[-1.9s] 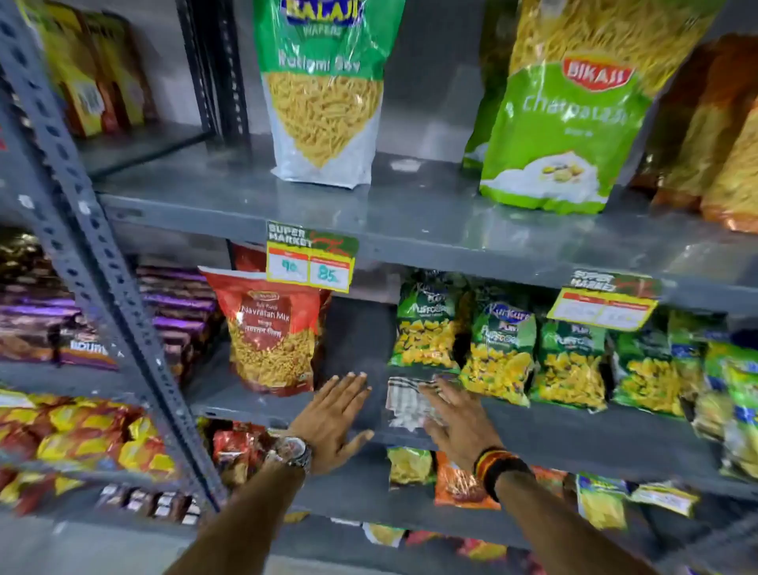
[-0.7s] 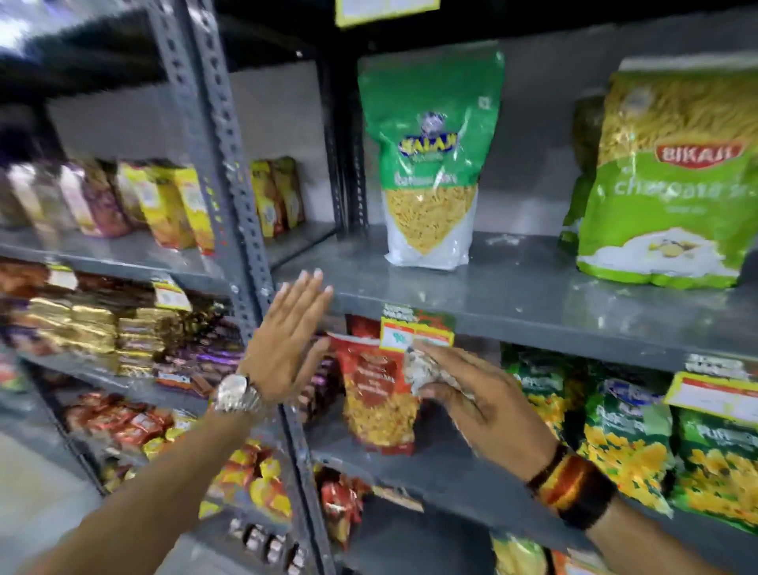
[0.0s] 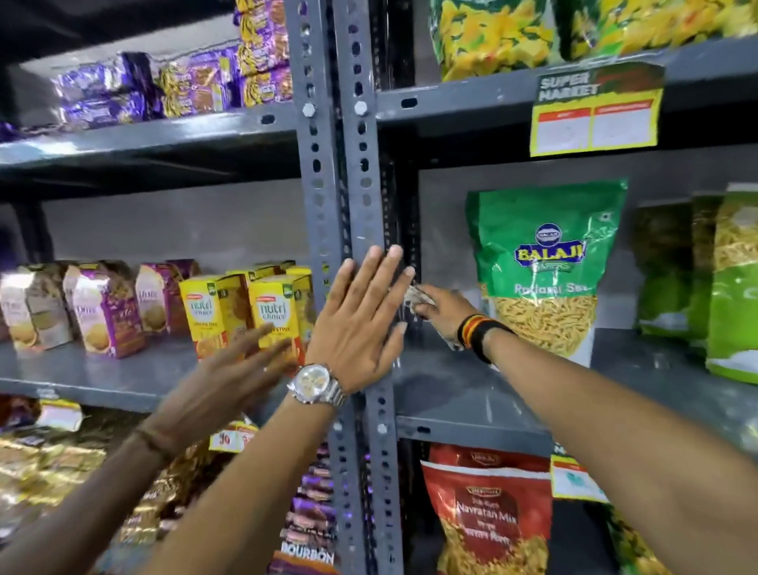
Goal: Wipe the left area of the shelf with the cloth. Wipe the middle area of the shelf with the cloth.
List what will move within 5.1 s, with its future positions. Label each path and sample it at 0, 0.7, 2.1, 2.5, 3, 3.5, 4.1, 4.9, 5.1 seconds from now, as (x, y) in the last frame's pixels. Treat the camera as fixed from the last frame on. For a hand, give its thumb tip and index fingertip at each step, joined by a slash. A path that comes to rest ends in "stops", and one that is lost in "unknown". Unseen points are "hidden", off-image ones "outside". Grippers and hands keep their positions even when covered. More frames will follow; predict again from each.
grey-and-white checked cloth: (420, 302) (412, 333) (475, 412) (454, 389) (524, 390) (628, 371) (671, 418) (652, 394) (645, 387)
left hand: (401, 318)/(402, 263) (400, 316)/(401, 264) (403, 317)/(406, 261) (402, 317)/(404, 267) (403, 318)/(402, 269) (543, 421)/(512, 360) (574, 445)/(523, 373) stops
right hand: (418, 309)/(411, 293) (406, 347)/(408, 345) (507, 406)/(467, 402) (476, 387)/(449, 380) (548, 389)/(514, 376) (662, 372)/(619, 358) (713, 423)/(665, 409) (683, 392)/(630, 382) (678, 393)/(636, 375)

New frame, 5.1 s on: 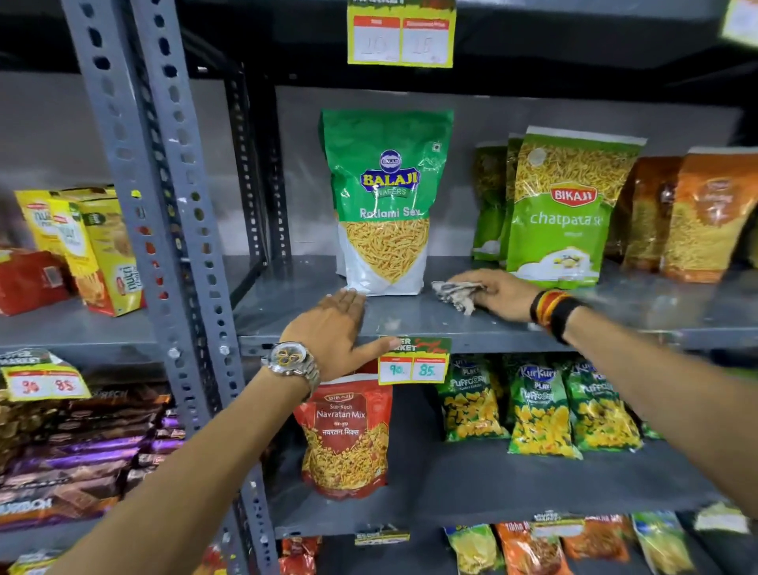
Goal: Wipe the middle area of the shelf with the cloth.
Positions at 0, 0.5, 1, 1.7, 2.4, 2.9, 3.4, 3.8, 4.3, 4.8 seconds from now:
grey-and-white checked cloth: (457, 294) (485, 253) (431, 243) (454, 275) (480, 265) (548, 295) (554, 285) (597, 325) (544, 301) (630, 272)
left hand: (393, 341)/(361, 291) (421, 330)/(413, 299) (421, 338)/(406, 301) (424, 337)/(414, 297) (427, 336)/(412, 299) (426, 338)/(409, 303) (518, 342)/(477, 297) (519, 344)/(481, 296) (514, 343)/(484, 295) (594, 340)/(553, 289)
right hand: (477, 296)/(452, 286) (502, 257)/(482, 243) (437, 254)/(431, 240) (470, 273)/(446, 263) (497, 268)/(477, 257) (580, 294)/(542, 281) (573, 292)/(549, 283) (624, 321)/(588, 312) (568, 303)/(543, 294) (650, 274)/(623, 266)

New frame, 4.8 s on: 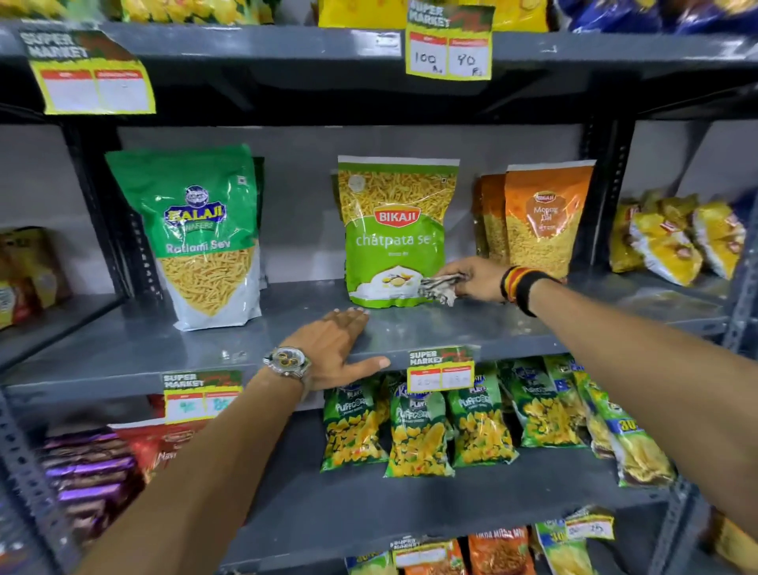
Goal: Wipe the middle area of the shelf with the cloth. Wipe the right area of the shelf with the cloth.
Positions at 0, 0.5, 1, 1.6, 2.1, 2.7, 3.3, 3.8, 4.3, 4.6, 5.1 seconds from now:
grey-and-white checked cloth: (441, 288) (431, 308) (434, 303) (412, 297) (446, 299) (455, 330) (474, 255) (438, 260) (465, 291) (489, 313) (479, 316)
left hand: (384, 360)/(366, 310) (399, 364)/(374, 317) (399, 364)/(376, 315) (398, 364)/(373, 316) (398, 363)/(374, 315) (399, 366)/(376, 316) (467, 355)/(437, 307) (458, 357)/(439, 301) (462, 355)/(437, 306) stops
right hand: (455, 289)/(437, 282) (446, 308)/(425, 302) (447, 306)/(429, 298) (427, 293)/(404, 289) (459, 295)/(439, 288) (475, 332)/(451, 321) (488, 262)/(475, 260) (448, 264)/(440, 256) (482, 289)/(458, 283) (499, 309)/(477, 303) (479, 314)/(464, 305)

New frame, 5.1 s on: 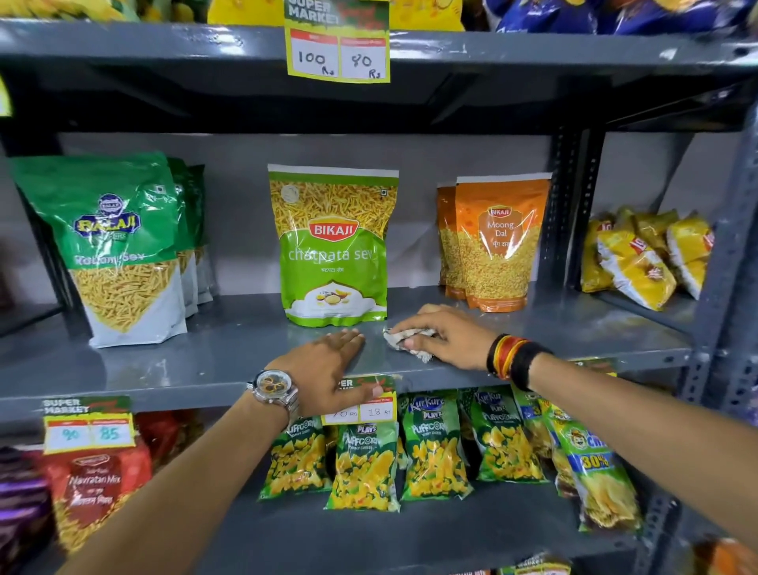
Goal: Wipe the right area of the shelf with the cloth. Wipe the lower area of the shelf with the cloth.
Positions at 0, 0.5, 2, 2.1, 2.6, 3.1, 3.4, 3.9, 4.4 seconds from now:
grey-and-white checked cloth: (407, 341) (398, 297) (485, 309) (482, 309) (516, 300) (579, 301) (545, 297) (575, 332) (586, 339)
left hand: (378, 385)/(361, 330) (379, 383)/(369, 324) (449, 381)/(415, 326) (450, 382)/(415, 327) (449, 381)/(414, 329) (481, 381)/(446, 325) (540, 370)/(491, 321) (538, 373)/(493, 320) (544, 371)/(487, 328)
right hand: (406, 340)/(392, 328) (390, 298)/(392, 294) (486, 311)/(475, 301) (482, 311)/(472, 302) (520, 305)/(499, 291) (579, 306)/(560, 288) (549, 299)/(533, 289) (582, 339)/(561, 323) (595, 345)/(578, 328)

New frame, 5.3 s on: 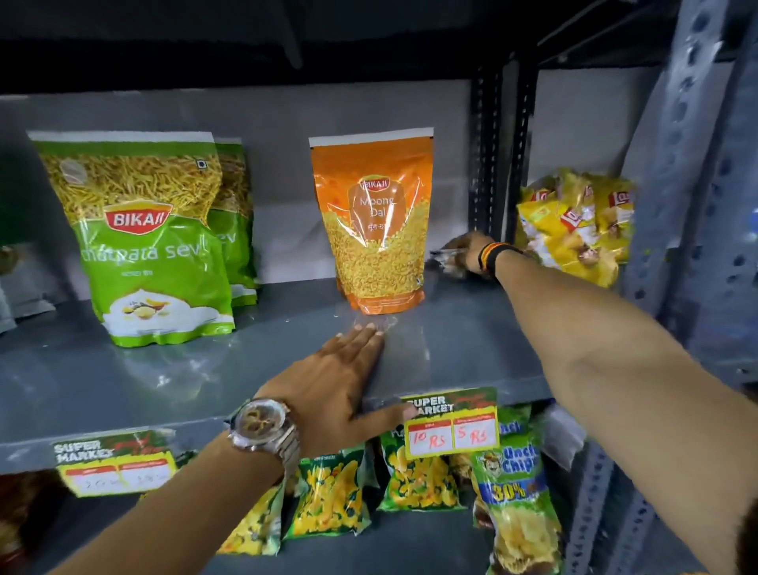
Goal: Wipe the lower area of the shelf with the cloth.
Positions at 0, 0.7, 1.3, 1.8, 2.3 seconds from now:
grey-and-white checked cloth: (448, 258) (462, 315) (478, 319) (414, 353) (379, 552)
left hand: (410, 406)/(386, 320) (400, 420)/(377, 333) (297, 429)/(294, 339) (298, 425)/(287, 339) outside/(249, 529)
right hand: (453, 262)/(452, 251) (468, 318)/(461, 295) (468, 326)/(474, 320) (412, 359)/(412, 345) (379, 567)/(369, 532)

